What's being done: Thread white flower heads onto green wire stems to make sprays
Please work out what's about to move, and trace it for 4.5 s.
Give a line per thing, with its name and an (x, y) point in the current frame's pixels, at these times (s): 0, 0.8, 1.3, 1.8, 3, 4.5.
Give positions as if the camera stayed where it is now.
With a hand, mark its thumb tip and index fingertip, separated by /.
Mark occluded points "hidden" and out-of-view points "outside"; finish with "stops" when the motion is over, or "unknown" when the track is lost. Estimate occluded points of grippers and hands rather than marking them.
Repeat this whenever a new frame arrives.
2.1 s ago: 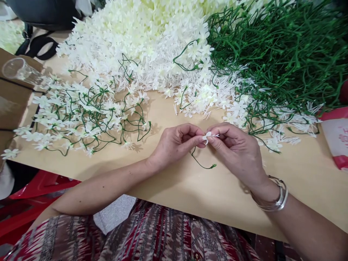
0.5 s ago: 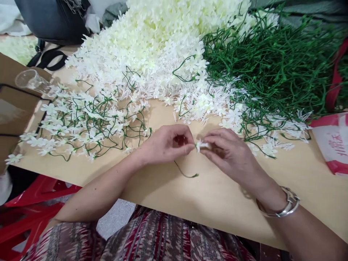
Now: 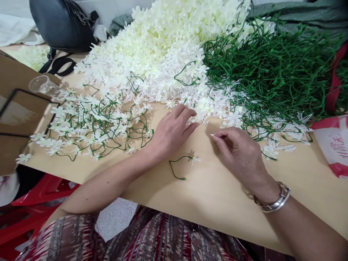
green forked wire stem: (171, 163) (171, 163) (171, 163) (171, 163) (171, 163) (196, 125)
white flower head: (194, 159) (194, 159) (194, 159) (194, 159) (194, 159) (206, 124)
white flower head: hidden (200, 129) (199, 129) (211, 134) (224, 131) (217, 142)
left hand: (197, 124)/(196, 118) (206, 129)/(196, 125) (206, 132)/(200, 121) (212, 134)/(213, 132) (192, 180)/(197, 181) (202, 142)/(199, 140)
right hand: (215, 138)/(215, 141) (219, 138)/(216, 141) (218, 138)/(218, 140) (212, 139)/(215, 144) (223, 134)/(233, 135) (216, 145)/(225, 141)

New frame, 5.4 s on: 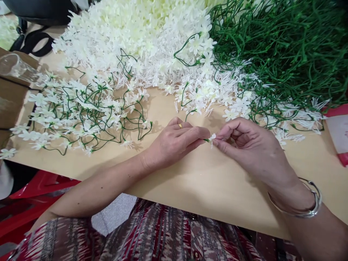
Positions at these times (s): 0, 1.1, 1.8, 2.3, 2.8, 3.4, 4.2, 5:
green forked wire stem: (188, 115) (192, 120) (186, 113) (203, 138) (203, 139) (180, 109) hidden hidden
white flower head: (199, 109) (204, 118) (192, 110) (200, 123) (201, 127) hidden hidden hidden
white flower head: (212, 138) (206, 140) (209, 138) (210, 140) (207, 141) (188, 103) hidden hidden
left hand: (205, 141)/(206, 137) (200, 137)/(200, 143) (201, 137)/(199, 136) (203, 138)/(200, 140) (203, 138)/(201, 141) (171, 109)/(178, 102) (179, 121)/(187, 99) (196, 144)/(205, 138)
right hand: (212, 140)/(218, 138) (203, 141)/(213, 142) (207, 138)/(218, 135) (205, 140)/(210, 142) (201, 139)/(208, 143) (211, 132)/(212, 130) (202, 142)/(197, 145) (206, 135)/(201, 132)

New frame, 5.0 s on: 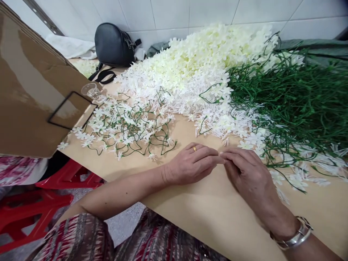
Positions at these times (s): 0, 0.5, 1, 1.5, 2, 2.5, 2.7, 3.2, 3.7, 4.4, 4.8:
green forked wire stem: (202, 127) (202, 127) (209, 118) (217, 165) (209, 162) stops
white flower head: hidden hidden hidden hidden hidden (220, 136) (214, 133) (220, 133) (223, 140) (230, 139) (241, 135)
left hand: (213, 165)/(222, 161) (197, 135)/(199, 126) (200, 124)/(199, 124) (216, 164)/(215, 162) (209, 128)/(210, 125) (221, 137)/(219, 135) (218, 136)/(212, 135) (220, 136)/(219, 133) (219, 141)/(223, 139) (224, 143)/(227, 141) (224, 144)/(227, 136)
right hand: (222, 159)/(218, 155) (232, 157)/(228, 156) (231, 153)/(231, 148) (249, 146)/(246, 143) (238, 153)/(236, 153) (232, 143)/(220, 140) (231, 141)/(223, 145) (225, 144)/(227, 147) (222, 145)/(223, 141) (227, 142)/(227, 144) (240, 135)/(246, 137)

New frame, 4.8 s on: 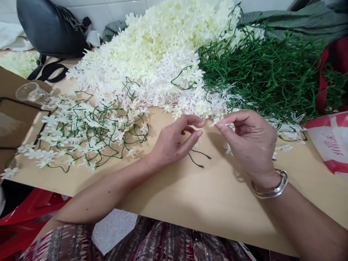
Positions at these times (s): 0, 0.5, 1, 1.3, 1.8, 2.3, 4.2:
green forked wire stem: (193, 156) (193, 156) (209, 162) (195, 146) (196, 149) (195, 153) (196, 164)
white flower head: (217, 122) (219, 123) (224, 120) (221, 130) (210, 137) (207, 138) (237, 171)
left hand: (202, 135)/(204, 125) (203, 152)/(199, 156) (208, 153)/(210, 156) (202, 133)/(198, 133) (205, 140)/(202, 139) (204, 141)/(201, 141) (214, 157)/(205, 155)
right hand: (216, 122)/(222, 124) (217, 122)/(220, 123) (219, 121)/(227, 119) (217, 128)/(217, 129) (207, 135)/(209, 137) (202, 137)/(206, 140) (237, 177)/(236, 171)

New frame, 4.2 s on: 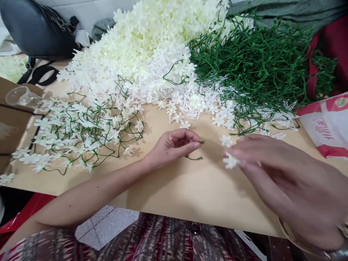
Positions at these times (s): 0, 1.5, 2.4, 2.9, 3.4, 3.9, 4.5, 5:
green forked wire stem: (191, 157) (196, 175) (195, 172) (192, 170) (179, 166) stops
white flower head: (231, 161) (208, 162) (207, 161) (205, 154) (200, 157) stops
left hand: (208, 149)/(200, 148) (207, 165)/(199, 167) (207, 163)/(200, 165) (201, 158)/(195, 160) (180, 131)/(189, 122) (181, 129)/(178, 130) (181, 124)/(178, 124) (187, 127)/(186, 126)
right hand: (230, 167)/(229, 160) (203, 160)/(211, 165) (202, 160)/(209, 163) (210, 154)/(209, 146) (200, 120)/(200, 121) (209, 117)/(209, 120) (193, 123)/(195, 122) (189, 129)/(184, 133)

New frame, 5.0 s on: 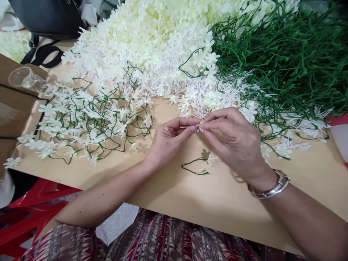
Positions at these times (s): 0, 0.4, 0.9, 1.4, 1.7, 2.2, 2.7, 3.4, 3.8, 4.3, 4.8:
green forked wire stem: (187, 167) (187, 167) (187, 167) (187, 167) (187, 167) (207, 161) (203, 134) (192, 146) (192, 148) (192, 151) (192, 151)
white flower head: (211, 159) (211, 159) (211, 159) (211, 159) (211, 159) (223, 159) (210, 118) (206, 149) (209, 148) stops
white flower head: (198, 128) (198, 126) (202, 126) (199, 127) (222, 110) (228, 106) (229, 106) (207, 135) (206, 134) (204, 136) (201, 136)
left hand: (203, 127)/(200, 125) (199, 127)/(197, 124) (204, 132)/(197, 129) (192, 130)/(194, 130) (203, 137)/(203, 128) (205, 166)/(196, 166) (199, 134)/(197, 135) (202, 133)/(197, 131) (205, 134)/(196, 136) (204, 139)/(195, 141) (204, 138)/(195, 140)
right hand: (204, 129)/(198, 133) (203, 132)/(193, 135) (208, 125)/(195, 125) (202, 133)/(196, 136) (227, 115)/(218, 118) (233, 108)/(233, 111) (225, 108)/(228, 104) (202, 133)/(202, 132) (201, 134)/(204, 133) (199, 135)/(203, 138) (196, 137)/(201, 139)

